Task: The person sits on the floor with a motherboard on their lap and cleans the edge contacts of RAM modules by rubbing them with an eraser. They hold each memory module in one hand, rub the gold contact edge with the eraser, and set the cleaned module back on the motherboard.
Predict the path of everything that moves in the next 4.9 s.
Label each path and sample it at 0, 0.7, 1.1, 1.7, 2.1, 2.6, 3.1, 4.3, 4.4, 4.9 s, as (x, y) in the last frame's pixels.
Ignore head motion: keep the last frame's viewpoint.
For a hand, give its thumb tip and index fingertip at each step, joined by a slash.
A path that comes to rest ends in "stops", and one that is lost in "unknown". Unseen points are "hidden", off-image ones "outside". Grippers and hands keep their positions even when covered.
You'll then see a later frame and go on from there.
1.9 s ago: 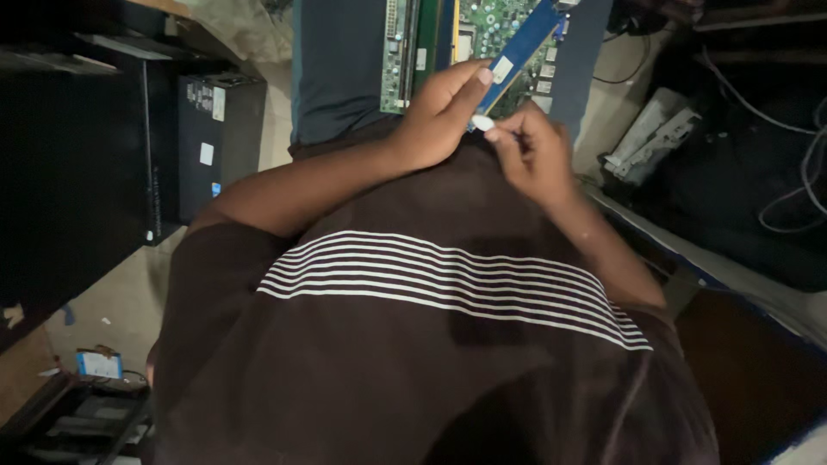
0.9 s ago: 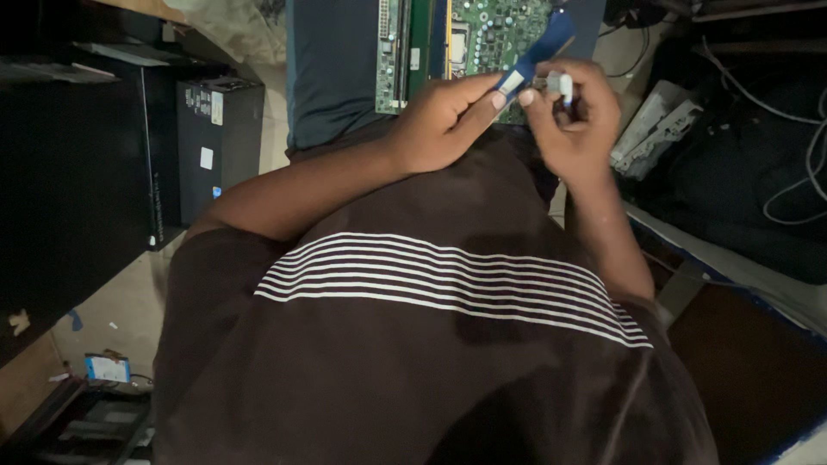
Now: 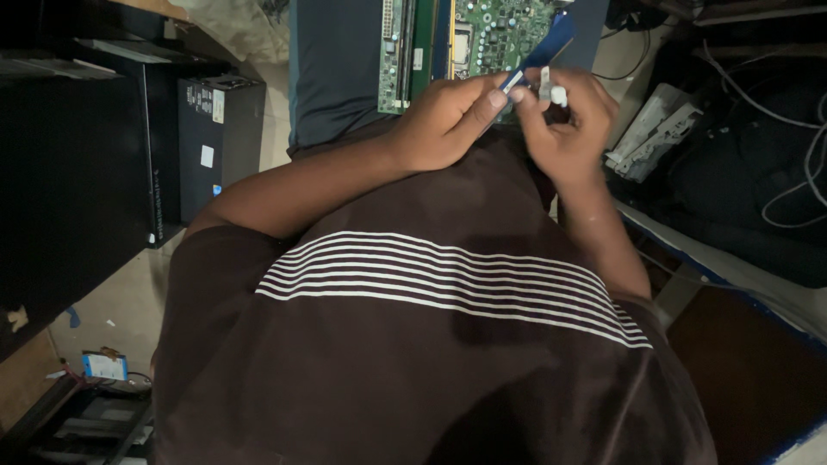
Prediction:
white and blue toothbrush: (560, 99) (687, 38) (558, 92) (551, 95) (573, 83) (545, 86) (547, 85) (556, 76) (548, 81) (571, 62)
right hand: (515, 87)/(535, 72) (640, 61)/(700, 20) (511, 98)/(531, 75) (501, 97)/(518, 82) (558, 82)/(546, 74) (538, 83)/(545, 108) (549, 80)/(554, 110) (558, 76)/(554, 114) (550, 78)/(547, 112) (560, 71)/(548, 97)

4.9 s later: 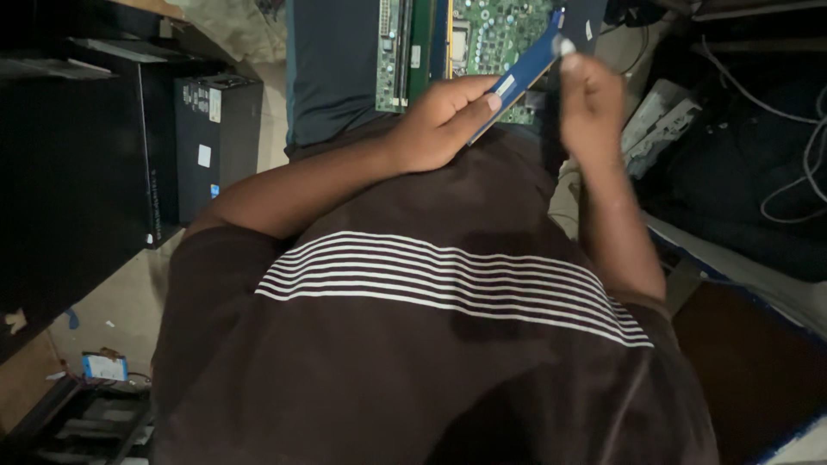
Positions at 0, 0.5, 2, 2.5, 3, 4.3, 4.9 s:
blue RAM module: (516, 79) (516, 85) outside hidden hidden hidden hidden
white and blue toothbrush: (570, 58) (539, 95) outside outside (510, 23) (575, 89) (568, 65)
green RAM module with white label: (420, 45) (420, 45) (420, 45) (420, 45) (420, 45) (420, 64) (445, 65)
left hand: (495, 102)/(515, 98) (493, 104)/(515, 97) (488, 61)/(493, 27) (487, 64)/(497, 31) (501, 94)/(521, 76) (436, 39)/outside (440, 14)/outside
right hand: (559, 67)/(547, 94) (553, 84)/(547, 100) outside unknown

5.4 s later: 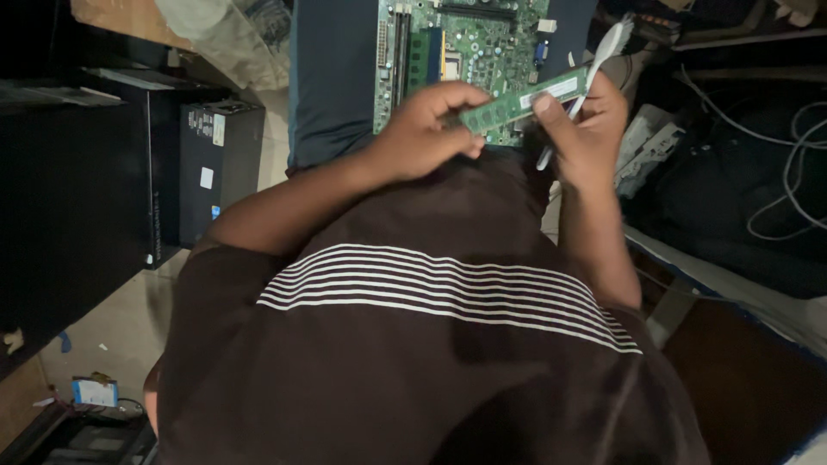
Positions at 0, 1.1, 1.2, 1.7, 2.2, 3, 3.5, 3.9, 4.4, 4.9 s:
white and blue toothbrush: (581, 94) (527, 126) (523, 123) (509, 132) (508, 138) (530, 106) (528, 113) (577, 86) (517, 138) (512, 124)
green RAM module with white label: (519, 103) (505, 106) (500, 107) (489, 95) (490, 91) (489, 101) (491, 105) (502, 104) (495, 99) (491, 97)
left hand: (473, 137)/(490, 110) (490, 113)/(498, 102) (487, 111)/(493, 99) (479, 97)/(496, 81) (479, 96)/(495, 80) (480, 104)/(499, 89) (479, 107)/(492, 89) (488, 115)/(502, 103) (486, 106)/(499, 99) (481, 99)/(498, 90)
right hand: (539, 98)/(549, 88) (526, 123)/(517, 133) (520, 123)/(519, 131) (502, 133)/(508, 143) (496, 139)/(506, 140) (523, 114)/(536, 125) (527, 113)/(538, 126) (575, 87)/(571, 74) (515, 137)/(517, 157) (503, 136)/(507, 142)

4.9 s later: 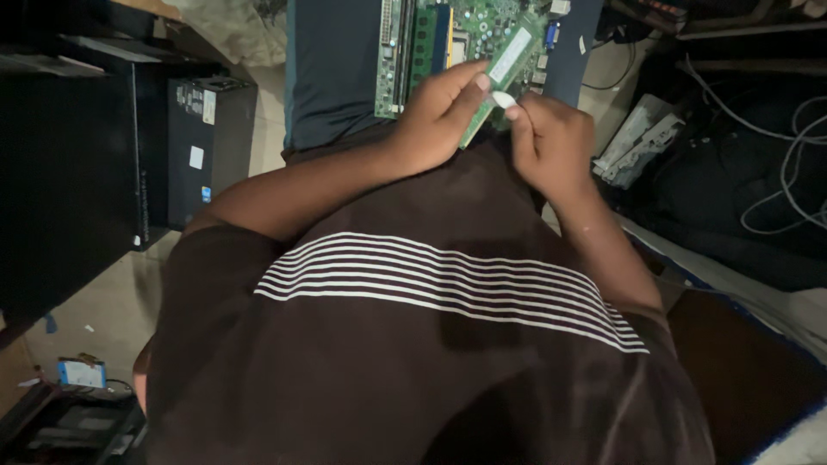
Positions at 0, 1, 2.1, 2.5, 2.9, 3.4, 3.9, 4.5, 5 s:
white and blue toothbrush: (514, 110) (550, 75) (527, 122) (485, 149) (530, 100) (511, 121) (561, 71) (487, 147) (600, 85)
green RAM module with white label: (500, 80) (501, 98) (503, 72) (506, 74) (505, 89) (504, 90) (506, 101) (505, 88) (526, 83)
left hand: (485, 82)/(502, 74) (490, 98)/(508, 75) (490, 77)/(503, 53) (485, 82)/(505, 60) (491, 95)/(508, 68) (486, 96)/(506, 71) (493, 104)/(512, 77) (489, 89)/(504, 67) (501, 96)/(505, 75)
right hand: (505, 121)/(508, 128) (540, 90)/(540, 105) (530, 124)/(535, 141) (492, 143)/(499, 142) (518, 114)/(524, 124) (529, 108)/(528, 112) (550, 87)/(545, 97) (493, 140)/(497, 138) (564, 91)/(568, 82)

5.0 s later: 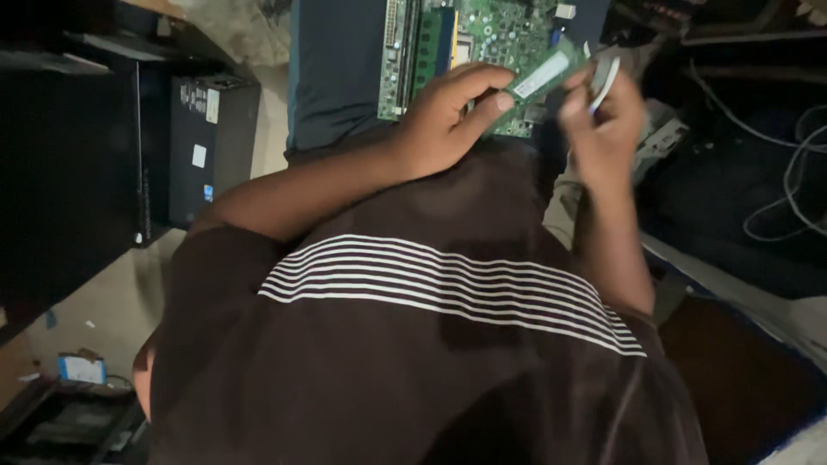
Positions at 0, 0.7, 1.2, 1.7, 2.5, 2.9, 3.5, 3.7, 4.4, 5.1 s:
white and blue toothbrush: (603, 90) (523, 143) (496, 147) (486, 145) (509, 137) (491, 140) (506, 129) (498, 142) (519, 127) (605, 70)
green RAM module with white label: (530, 88) (497, 84) (496, 71) (497, 73) (498, 84) (495, 84) (496, 97) (498, 104) (499, 116) (523, 110)
left hand: (504, 100)/(508, 80) (500, 88)/(523, 94) (487, 67)/(501, 56) (489, 76)/(496, 88) (495, 75)/(505, 90) (490, 75)/(513, 77) (493, 89)/(501, 102) (493, 100)/(505, 105) (498, 113)/(513, 112) (509, 126)/(524, 109)
right hand: (568, 96)/(572, 87) (501, 125)/(514, 111) (492, 147)/(509, 158) (484, 141)/(502, 153) (518, 131)/(511, 166) (485, 142)/(499, 160) (496, 135)/(507, 143) (504, 131)/(512, 140) (522, 119)/(525, 130) (612, 66)/(584, 93)

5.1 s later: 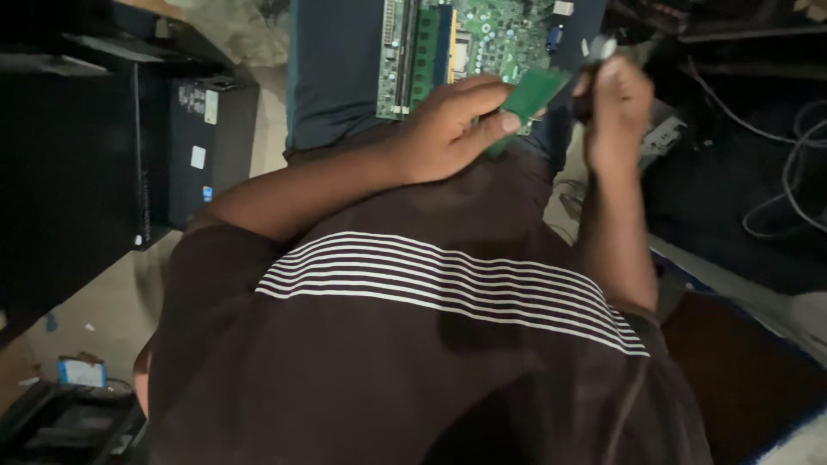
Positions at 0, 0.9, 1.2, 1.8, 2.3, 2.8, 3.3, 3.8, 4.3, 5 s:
white and blue toothbrush: (603, 67) (550, 102) (518, 118) (514, 113) (517, 118) (568, 73) (524, 121) (583, 77) (522, 114) (492, 141)
green RAM module with white label: (522, 107) (519, 71) (506, 61) (512, 75) (510, 84) (514, 102) (513, 100) (520, 114) (511, 89) (508, 79)
left hand: (509, 124)/(523, 107) (505, 85)/(504, 91) (491, 71)/(493, 85) (495, 85)/(498, 100) (498, 94)/(510, 103) (498, 107)/(508, 122) (500, 104)/(507, 120) (507, 120)/(507, 138) (496, 95)/(496, 115) (493, 86)/(479, 105)
right hand: (611, 62)/(582, 90) (514, 108)/(511, 106) (514, 115)/(523, 133) (503, 116)/(516, 137) (520, 111)/(523, 122) (560, 80)/(560, 107) (531, 109)/(532, 119) (581, 79)/(582, 107) (524, 108)/(531, 130) (492, 133)/(508, 151)

